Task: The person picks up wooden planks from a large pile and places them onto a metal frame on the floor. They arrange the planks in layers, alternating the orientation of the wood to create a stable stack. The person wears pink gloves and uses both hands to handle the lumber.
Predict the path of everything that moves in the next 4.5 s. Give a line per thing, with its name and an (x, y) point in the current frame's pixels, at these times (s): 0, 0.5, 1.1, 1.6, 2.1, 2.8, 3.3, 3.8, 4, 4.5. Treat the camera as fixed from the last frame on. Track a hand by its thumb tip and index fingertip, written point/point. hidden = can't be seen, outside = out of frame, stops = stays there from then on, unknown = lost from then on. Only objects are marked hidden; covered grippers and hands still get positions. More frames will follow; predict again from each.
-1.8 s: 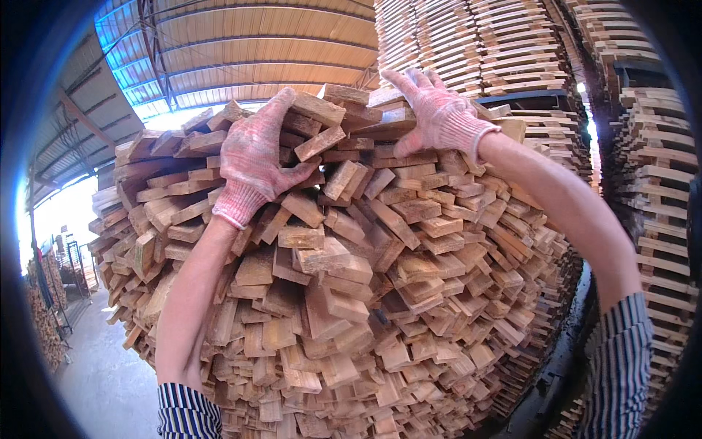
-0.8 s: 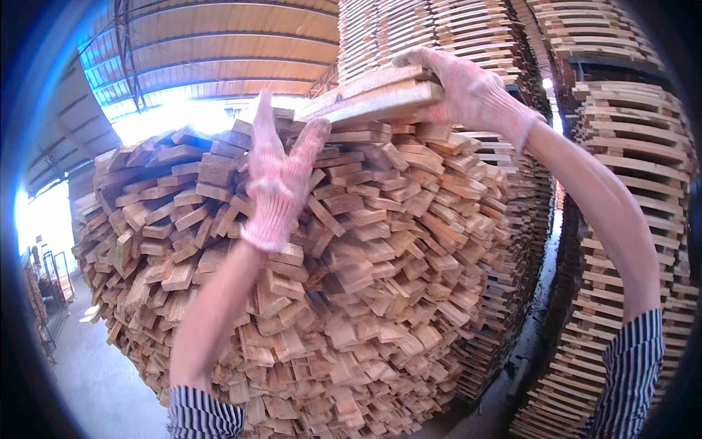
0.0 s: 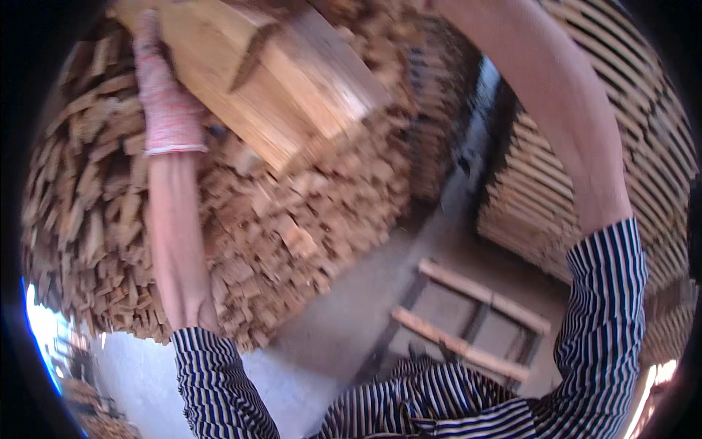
bundle of wooden planks: (258, 71) (388, 256) (426, 357) (427, 345) (450, 296) (439, 283) stops
left hand: (151, 13)/(174, 9) (361, 267)/(366, 238) (417, 357)/(422, 366) (414, 355)/(417, 360) (436, 324)/(430, 312) (401, 308)/(396, 297) (212, 181)/(184, 150) unknown
right hand: outside (414, 309)/(408, 227) (425, 360)/(416, 365) (422, 353)/(415, 355) (440, 324)/(443, 320) (434, 314)/(438, 310) (325, 162)/(327, 108) unknown

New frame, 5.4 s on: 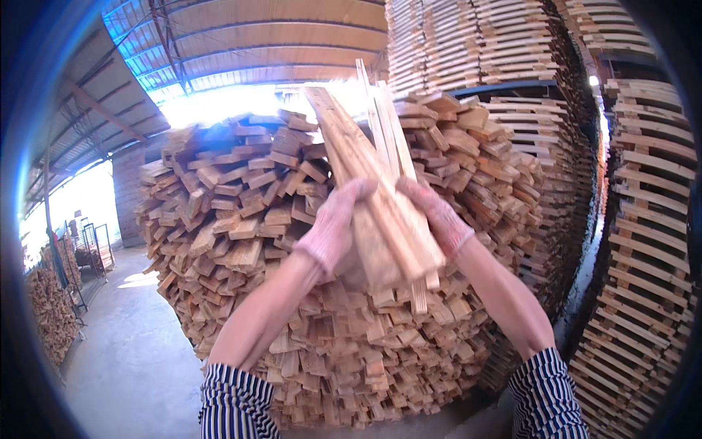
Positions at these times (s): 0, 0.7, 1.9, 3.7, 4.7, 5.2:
bundle of wooden planks: (375, 187) outside outside hidden hidden hidden
left hand: (377, 179)/(376, 184) outside outside (445, 416)/(445, 397) (275, 186)/(257, 151) (309, 164)/(280, 135)
right hand: (404, 183)/(396, 181) outside outside outside (281, 153)/(278, 111) unknown

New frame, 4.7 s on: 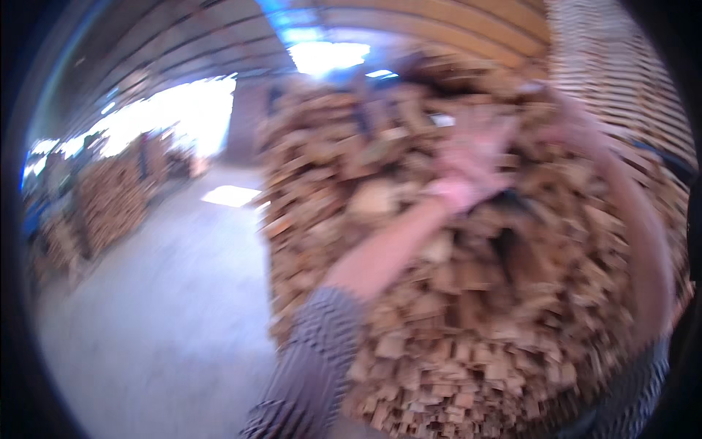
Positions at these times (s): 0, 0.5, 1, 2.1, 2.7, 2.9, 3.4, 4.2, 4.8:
bundle of wooden planks: hidden hidden (634, 310) outside outside hidden outside hidden hidden
left hand: (514, 176)/(511, 121) (550, 167)/(526, 114) (623, 236)/(625, 230) outside outside unknown

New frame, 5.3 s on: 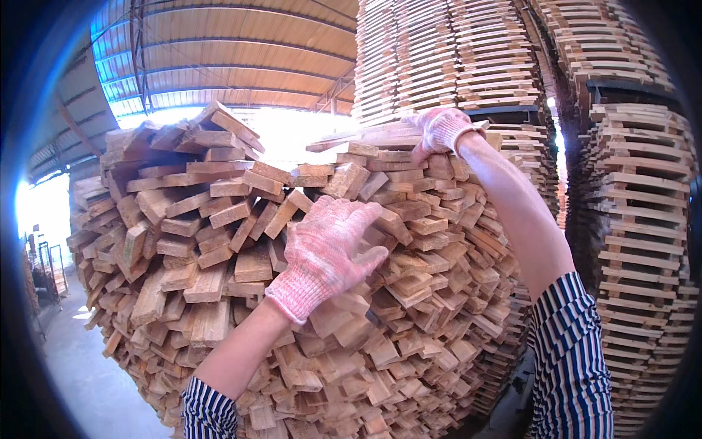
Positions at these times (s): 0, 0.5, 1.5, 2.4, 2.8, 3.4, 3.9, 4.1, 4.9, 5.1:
bundle of wooden planks: (384, 136) (378, 135) (446, 143) (442, 169) (479, 243) outside hidden hidden hidden hidden
left hand: (382, 251)/(373, 208) (378, 257)/(373, 221) (416, 226)/(391, 185) (449, 136)/(448, 146) (499, 247)/(486, 243) outside unknown
right hand: (417, 159)/(409, 120) (402, 141)/(387, 104) (487, 164)/(460, 126) (441, 141)/(450, 140) (517, 233)/(493, 238) outside unknown

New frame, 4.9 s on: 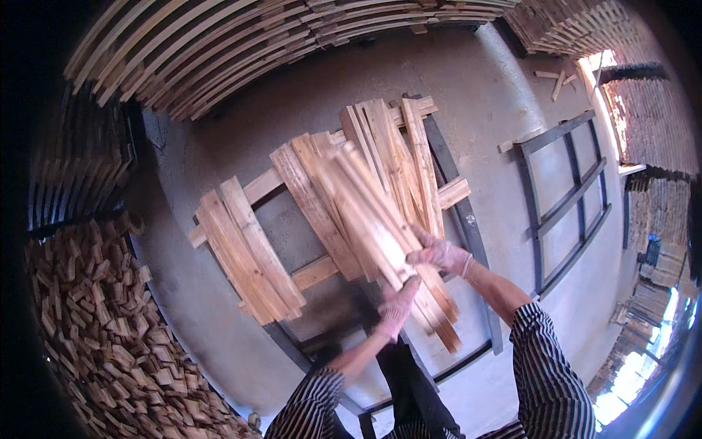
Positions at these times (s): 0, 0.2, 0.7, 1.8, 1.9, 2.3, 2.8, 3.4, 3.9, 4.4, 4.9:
bundle of wooden planks: (386, 241) (395, 183) (418, 179) stops
tan wooden plank: hidden hidden (231, 260) (230, 274) (227, 277) (254, 253) (220, 279) (214, 295) (218, 289) (217, 288) (216, 283)
pale wooden plank: hidden hidden (256, 240) (290, 236) (284, 240) (282, 234) (268, 245) (257, 258) (243, 269) stops
brown wooden plank: hidden hidden hidden hidden hidden hidden hidden (277, 227) (273, 245) (256, 259) (249, 274)
brown wooden plank: hidden hidden hidden hidden hidden hidden hidden (302, 223) (302, 223) (302, 223) (281, 238)
left hand: (418, 280)/(403, 266) (427, 224)/(404, 215) (292, 267)/(269, 259) (245, 246)/(211, 244) (247, 262)/(216, 256) (274, 230)/(246, 226) (237, 260)/(213, 256) (231, 265)/(209, 264) (229, 259)/(215, 254) stops
right hand: (408, 260)/(406, 227) (412, 198)/(424, 177) (359, 206)/(357, 176) (277, 228)/(284, 202) (270, 232)/(278, 208) (282, 226)/(288, 204) (271, 237)/(275, 214) (263, 252)/(258, 232) (280, 234)/(273, 217) (268, 242)/(271, 223) (275, 236)/(279, 223)

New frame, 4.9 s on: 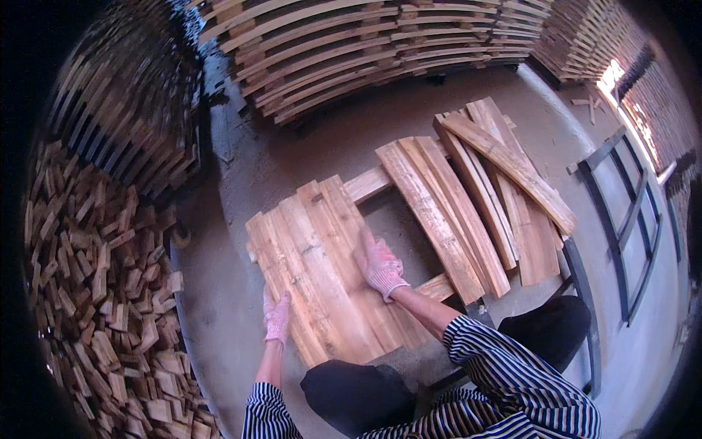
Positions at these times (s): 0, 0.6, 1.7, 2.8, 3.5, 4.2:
bundle of wooden planks: (444, 216) (413, 226) (361, 253) (355, 263) (355, 262) (361, 263)
left hand: (288, 293)/(270, 283) (274, 303)/(256, 294) (340, 243)/(370, 239) (330, 246)/(356, 244) (327, 247)/(352, 242) (326, 250)/(351, 244)
right hand: (360, 255)/(367, 240) (391, 224)/(392, 213) (412, 215)/(426, 188) (418, 223)/(420, 203) (442, 210)/(442, 196) (453, 206)/(450, 192)

